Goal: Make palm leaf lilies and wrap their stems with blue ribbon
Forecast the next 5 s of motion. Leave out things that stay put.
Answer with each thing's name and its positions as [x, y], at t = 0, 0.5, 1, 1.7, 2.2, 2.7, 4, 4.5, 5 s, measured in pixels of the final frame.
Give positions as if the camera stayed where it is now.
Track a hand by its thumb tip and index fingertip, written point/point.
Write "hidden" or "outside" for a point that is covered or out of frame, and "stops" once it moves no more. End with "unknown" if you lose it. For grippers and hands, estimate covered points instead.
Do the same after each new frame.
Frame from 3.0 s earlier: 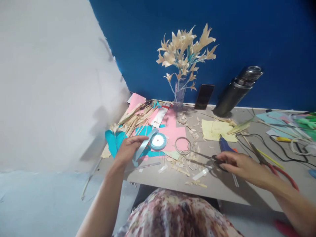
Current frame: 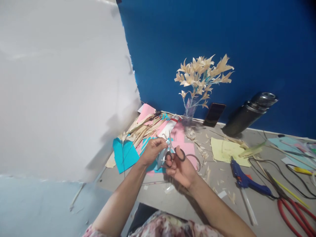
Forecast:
small black-handled scissors: [173, 153] [174, 155] [181, 151] [200, 158] [193, 168] [223, 182] [237, 170] [242, 176] [249, 179]
long strip of light blue ribbon: hidden hidden [160, 157] [178, 154] [178, 168] [155, 134] [156, 144] stops
left hand: [169, 143]/[165, 149] [166, 142]/[164, 148] [167, 144]/[166, 150] [186, 150]/[183, 154] [182, 147]/[176, 147] [161, 122]/[158, 122] [206, 170]/[200, 170] [204, 184]/[201, 191] [177, 166]/[179, 168]
right hand: [176, 144]/[171, 158] [178, 148]/[168, 162] [190, 149]/[178, 158] [186, 162]/[188, 153] [181, 180]/[183, 168] [213, 191]/[212, 183] [247, 175]/[216, 167] [253, 182]/[230, 181] [254, 184]/[232, 180]

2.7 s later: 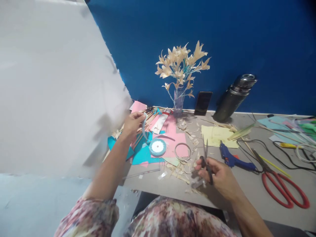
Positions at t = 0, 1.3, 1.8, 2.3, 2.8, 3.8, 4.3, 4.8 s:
light blue ribbon spool: [157, 147] [157, 147] [157, 147] [157, 147] [160, 146] [151, 145] [161, 155] [161, 157]
small black-handled scissors: [206, 163] [213, 150] [218, 155] [226, 156] [212, 157] [185, 161] [188, 148] [193, 149]
long strip of light blue ribbon: [145, 128] [146, 138] stops
left hand: [148, 117]/[145, 117] [187, 154]/[184, 155] [186, 166]/[184, 173] [165, 155]/[169, 157] [166, 153]/[157, 133] [141, 138]/[154, 131] [154, 152]/[163, 137] [156, 158]/[165, 139]
right hand: [196, 172]/[197, 166] [219, 152]/[196, 150] [226, 158]/[209, 160] [228, 160]/[213, 160] [208, 160]/[200, 161] [187, 164]/[175, 167] [187, 149]/[180, 151] [193, 151]/[182, 154]

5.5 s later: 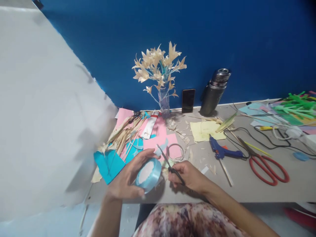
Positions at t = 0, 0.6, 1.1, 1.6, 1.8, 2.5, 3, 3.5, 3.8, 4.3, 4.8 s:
light blue ribbon spool: [149, 175] [148, 160] [152, 168] stops
small black-handled scissors: [170, 168] [167, 154] [168, 154] [168, 155] [168, 156] [169, 160] [165, 163] [165, 162] [165, 163] [166, 161] [179, 152]
left hand: [141, 198]/[151, 152] [152, 169]/[152, 145] [151, 168]/[157, 155] [150, 141]/[152, 132] [158, 149]/[158, 135] [157, 150]/[156, 130] [157, 150]/[160, 141] [160, 153]/[157, 150] [160, 155]/[157, 153] [159, 154]/[157, 153] [157, 148]/[156, 146]
right hand: [166, 178]/[174, 183] [171, 160]/[174, 164] [171, 158]/[174, 160] [171, 160]/[174, 161] [171, 161]/[174, 163] [163, 163]/[174, 166] [162, 167]/[169, 178] [162, 170]/[166, 175] [160, 169]/[167, 176] [167, 158]/[166, 173] [181, 148]/[175, 158]

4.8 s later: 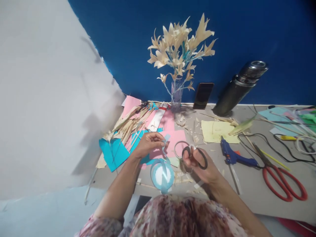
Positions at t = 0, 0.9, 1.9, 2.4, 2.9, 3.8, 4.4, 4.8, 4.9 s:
small black-handled scissors: [192, 153] [195, 169] [185, 166] [182, 171] [182, 170] [184, 169] [186, 169] stops
short piece of light blue ribbon: [166, 138] [149, 141] [154, 140] [157, 140] stops
left hand: [166, 145]/[164, 141] [151, 135]/[151, 140] [161, 145]/[165, 144] [164, 152]/[167, 151] [158, 142]/[160, 150] [166, 152]/[163, 156] [177, 153]/[175, 157] stops
right hand: [196, 150]/[186, 159] [189, 168]/[191, 178] [182, 170]/[183, 181] [182, 165]/[177, 182] [178, 171]/[179, 184] [180, 169]/[181, 181] [186, 166]/[179, 178] [192, 161]/[184, 177] [190, 162]/[184, 178]

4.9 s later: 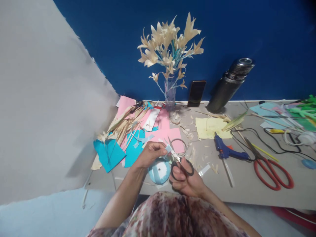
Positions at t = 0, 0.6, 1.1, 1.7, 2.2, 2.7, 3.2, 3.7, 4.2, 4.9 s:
light blue ribbon spool: [159, 170] [159, 170] [159, 170] [159, 170] [159, 170] [159, 170] [159, 170] [159, 170] [161, 163] [160, 144]
small black-handled scissors: [178, 162] [189, 156] [189, 156] [183, 176] [264, 176] [258, 173] [252, 170] [247, 168] stops
short piece of light blue ribbon: [168, 149] [159, 136] [150, 131] hidden hidden hidden hidden hidden hidden hidden
left hand: [169, 151]/[168, 154] [159, 139]/[159, 141] [152, 129]/[152, 130] [183, 165]/[183, 172] [169, 141]/[166, 150] [163, 130]/[165, 135] [165, 135]/[169, 136] [166, 143]/[168, 136] [161, 169]/[165, 147] [166, 145]/[168, 133]
right hand: [183, 158]/[178, 174] [189, 152]/[181, 164] [186, 158]/[181, 165] [190, 190]/[176, 179] [257, 181]/[252, 174] unknown

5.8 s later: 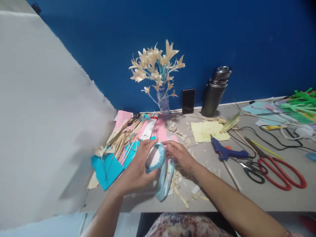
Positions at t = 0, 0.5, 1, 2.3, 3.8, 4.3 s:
light blue ribbon spool: [155, 157] [159, 151] [158, 154] [149, 149] [157, 157] [119, 128]
left hand: [154, 168]/[158, 141] [157, 159]/[158, 137] [156, 153]/[153, 141] [145, 147]/[144, 145] [158, 149]/[154, 143] [116, 124]/[115, 123]
right hand: [166, 146]/[161, 145] [162, 150]/[162, 150] [161, 154]/[162, 152] [165, 148]/[169, 155] [168, 145]/[170, 157] [159, 162]/[165, 168]

